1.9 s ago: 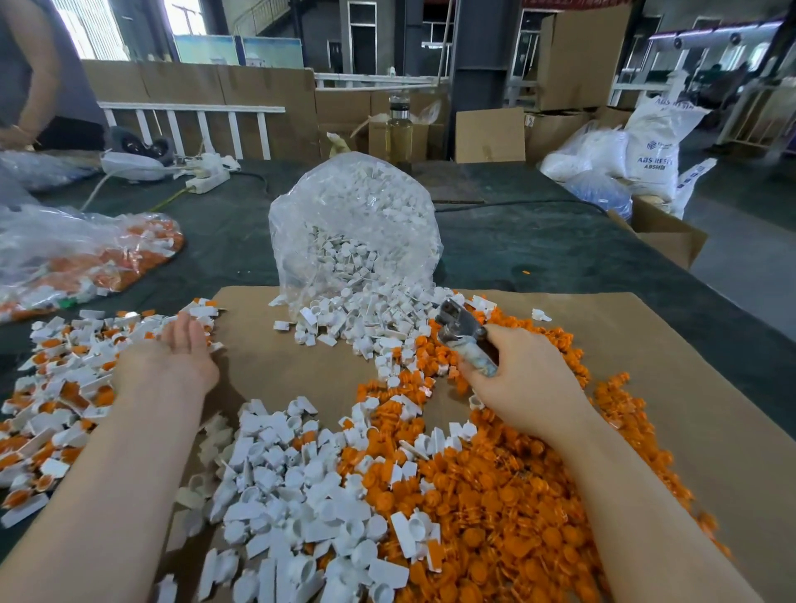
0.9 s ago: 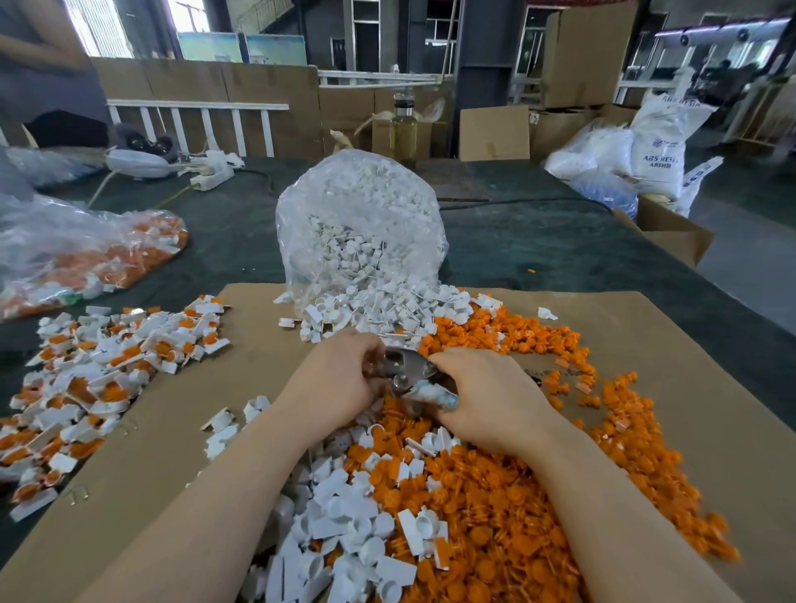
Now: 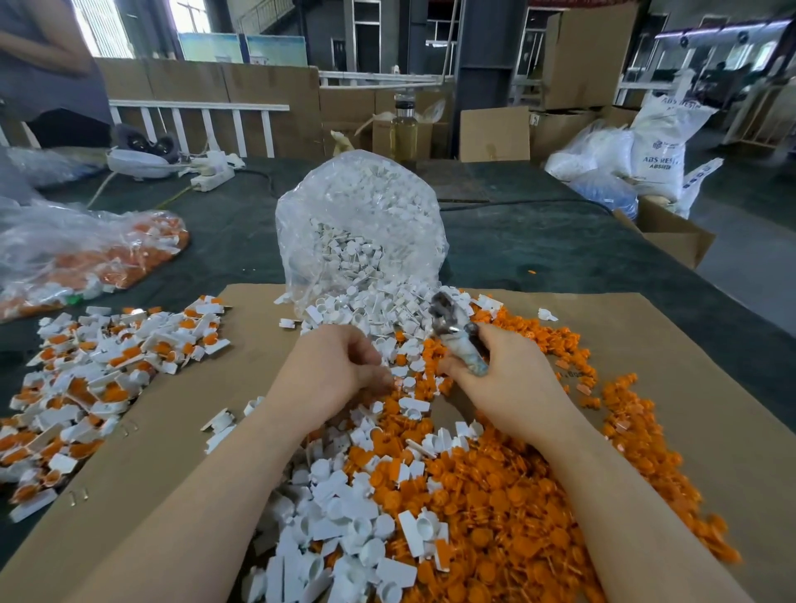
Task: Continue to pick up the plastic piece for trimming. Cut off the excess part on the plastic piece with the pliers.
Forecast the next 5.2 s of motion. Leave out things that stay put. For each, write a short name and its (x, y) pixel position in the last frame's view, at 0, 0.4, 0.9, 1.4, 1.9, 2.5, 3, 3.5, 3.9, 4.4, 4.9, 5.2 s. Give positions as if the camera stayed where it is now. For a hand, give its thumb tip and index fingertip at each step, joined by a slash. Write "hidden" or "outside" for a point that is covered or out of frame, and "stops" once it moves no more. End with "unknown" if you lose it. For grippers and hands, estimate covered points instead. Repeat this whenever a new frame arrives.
pliers with taped red handles: (460, 339) (483, 316) (479, 317) (475, 318) (460, 320) (468, 344) (460, 346) (454, 342) (452, 344) (463, 341) (448, 354) (428, 348)
small white plastic piece: hidden (405, 331) (420, 327) (429, 325) (414, 326) (415, 317) (407, 317) hidden hidden hidden hidden hidden
small orange plastic piece: hidden hidden (443, 327) (441, 322) (428, 326) (429, 316) (422, 317) (421, 317) (420, 317) hidden hidden hidden
left hand: (398, 372)/(380, 364) (414, 342)/(413, 332) (432, 338)/(429, 338) (443, 333)/(437, 335) (430, 321)/(419, 333) (427, 321)/(423, 320) (419, 319)/(417, 319) (418, 317)/(418, 319) (416, 319)/(416, 321) (181, 363)/(195, 357) (459, 328)/(448, 348) (421, 327)/(417, 331)
right hand: (436, 358)/(451, 356) (452, 332)/(453, 326) (447, 325)/(454, 326) (446, 327)/(457, 330) (439, 338)/(440, 335) (445, 370)/(445, 367) (445, 368)/(440, 368) (439, 366)/(434, 368) (443, 365)/(434, 365) (443, 361)/(456, 359) (443, 373)/(445, 350) (441, 393)/(442, 327)

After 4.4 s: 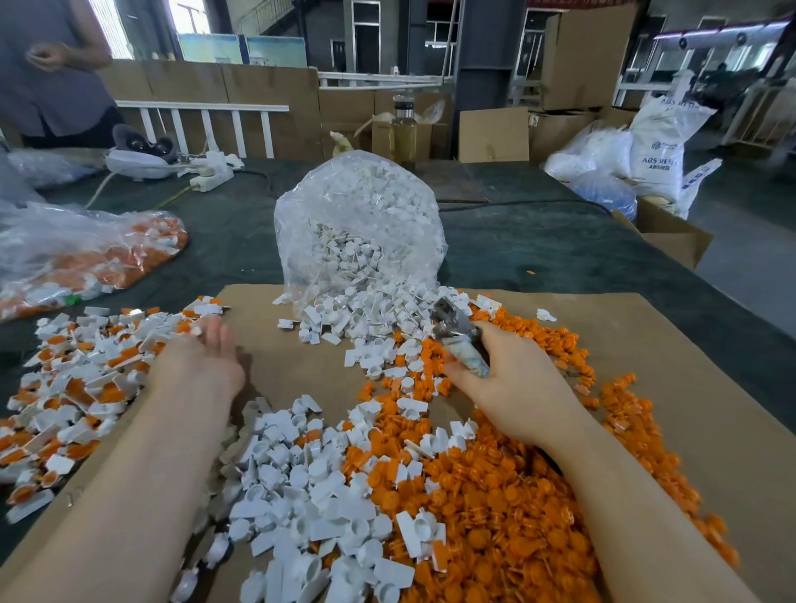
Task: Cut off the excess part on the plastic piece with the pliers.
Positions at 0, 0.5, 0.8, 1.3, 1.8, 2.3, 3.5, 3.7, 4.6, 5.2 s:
pliers with taped red handles: (461, 341) (446, 354) (426, 348) (452, 304) (437, 307) (453, 296) (453, 275) (443, 283) (445, 277) (440, 283)
left hand: (178, 363)/(193, 357) (458, 327)/(446, 348) (419, 327)/(415, 331) (359, 391)/(386, 383) (422, 362)/(417, 355) (421, 396)/(425, 393) (421, 349)/(418, 350) (418, 341)/(419, 345) (427, 330)/(422, 338) (417, 321)/(410, 331)
right hand: (441, 361)/(455, 358) (441, 373)/(443, 349) (440, 392)/(440, 327) (456, 340)/(457, 338) (415, 356)/(425, 362) (441, 338)/(447, 358) (439, 325)/(440, 322) (434, 327)/(443, 330) (433, 326)/(440, 336) (441, 333)/(436, 338)

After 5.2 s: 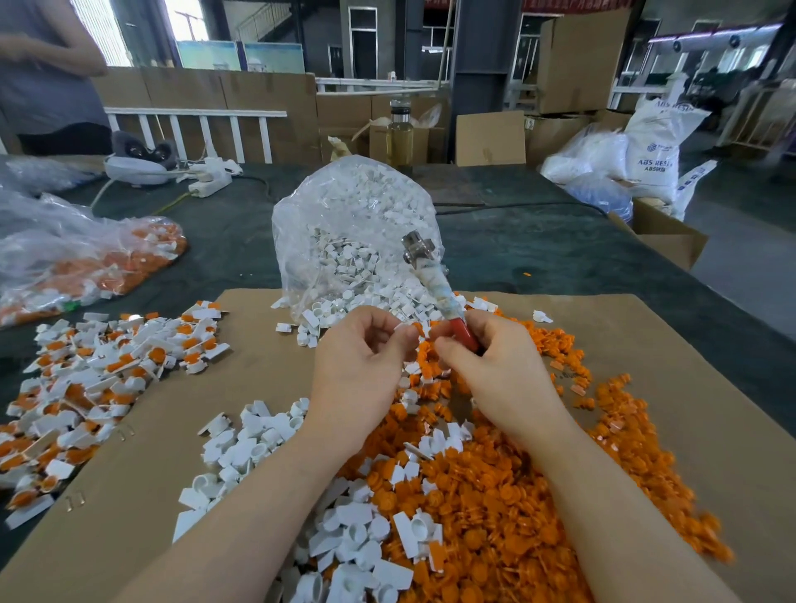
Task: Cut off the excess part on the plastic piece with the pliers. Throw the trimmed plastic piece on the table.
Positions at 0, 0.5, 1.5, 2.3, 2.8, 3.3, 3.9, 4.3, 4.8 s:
pliers with taped red handles: (435, 285) (442, 318) (431, 301) (431, 337) (458, 309) (438, 341) (421, 364) (438, 320) (433, 309)
small orange plastic piece: (417, 328) (397, 312) (417, 332) (386, 305) (239, 319) hidden hidden hidden hidden
left hand: (413, 323)/(406, 333) (390, 312)/(390, 317) (409, 325)/(407, 334) (379, 305)/(381, 309) (241, 319)/(253, 311) (298, 307)/(304, 308) (386, 373)/(376, 359) (382, 358)/(388, 357) (401, 375)/(423, 364)
right hand: (437, 334)/(431, 339) (447, 377)/(444, 368) (425, 347)/(429, 344) (453, 388)/(440, 392) (467, 353)/(463, 362) (446, 374)/(460, 388) (421, 397)/(439, 384) (431, 365)/(440, 363) (432, 350)/(437, 342)

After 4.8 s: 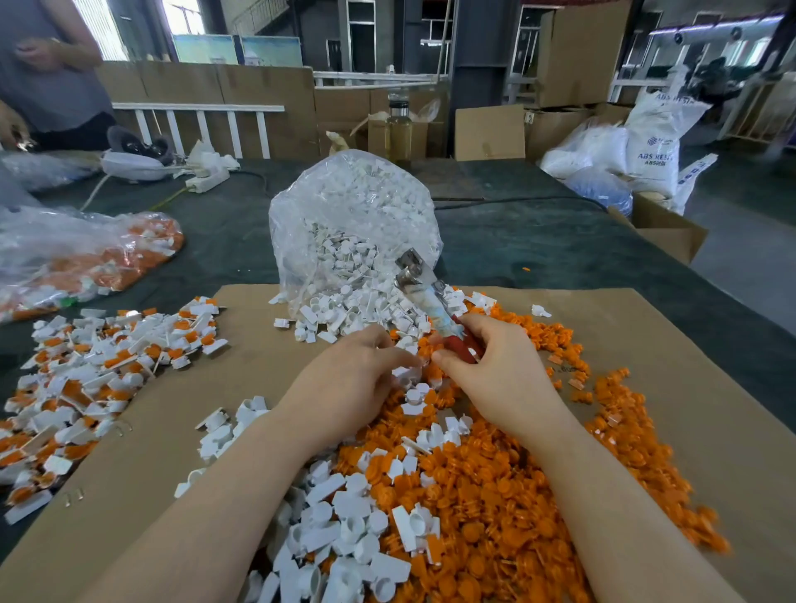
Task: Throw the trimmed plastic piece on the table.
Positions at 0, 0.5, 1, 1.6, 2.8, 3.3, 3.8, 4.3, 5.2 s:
pliers with taped red handles: (432, 305) (432, 306) (434, 303) (442, 291) (441, 289) (438, 289) (449, 280) (444, 283) (455, 336)
small white plastic piece: hidden hidden hidden hidden (423, 332) (425, 330) (420, 329) (414, 327) (391, 310)
small orange plastic piece: hidden hidden hidden (435, 332) (432, 328) (431, 327) (432, 327) (428, 327) (406, 307)
left hand: (400, 371)/(422, 360) (406, 380)/(411, 378) (413, 404)/(404, 397) (418, 358)/(408, 353) (432, 331)/(429, 325) (432, 333)/(429, 326) (432, 329)/(425, 321) (425, 326)/(419, 320) (404, 312)/(397, 303)
right hand: (431, 346)/(436, 337) (432, 344)/(437, 323) (434, 343)/(438, 328) (434, 334)/(441, 315) (433, 332)/(441, 326) (433, 332)/(442, 329) (438, 330)/(431, 319) (436, 333)/(428, 317) (463, 400)/(446, 387)

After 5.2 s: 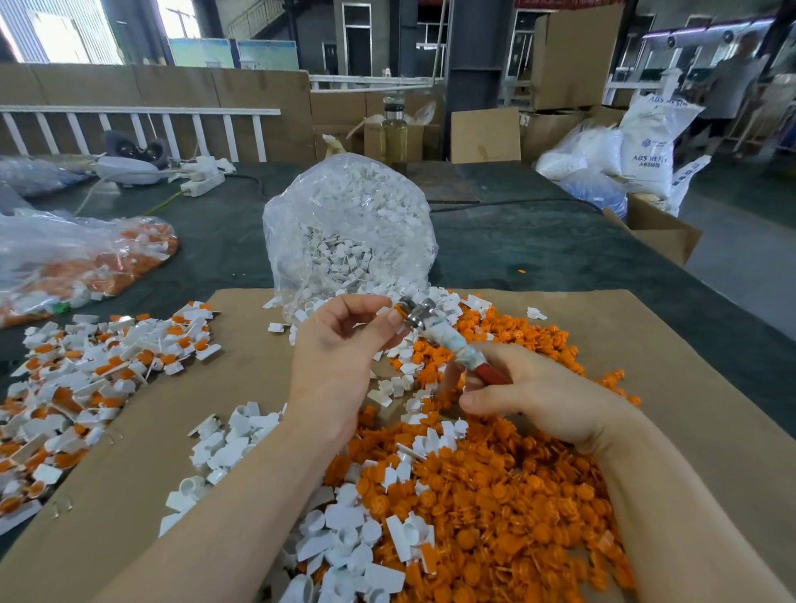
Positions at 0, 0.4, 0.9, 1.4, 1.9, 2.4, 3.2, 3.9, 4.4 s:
pliers with taped red handles: (449, 338) (439, 336) (470, 326) (419, 366) (423, 359) (431, 342) (451, 288) (437, 298) (432, 306)
small white plastic piece: hidden hidden hidden hidden hidden (362, 371) (384, 352) (407, 331) (405, 337)
small orange plastic piece: hidden hidden hidden hidden hidden hidden (433, 327) (424, 330) (417, 340)
right hand: (457, 402)/(440, 390) (457, 389)/(441, 393) (475, 356)/(486, 373) (431, 392)/(433, 382) (424, 385)/(454, 388) (431, 388)/(442, 368) (433, 332)/(432, 322) (425, 336)/(438, 323) (417, 338)/(435, 329)

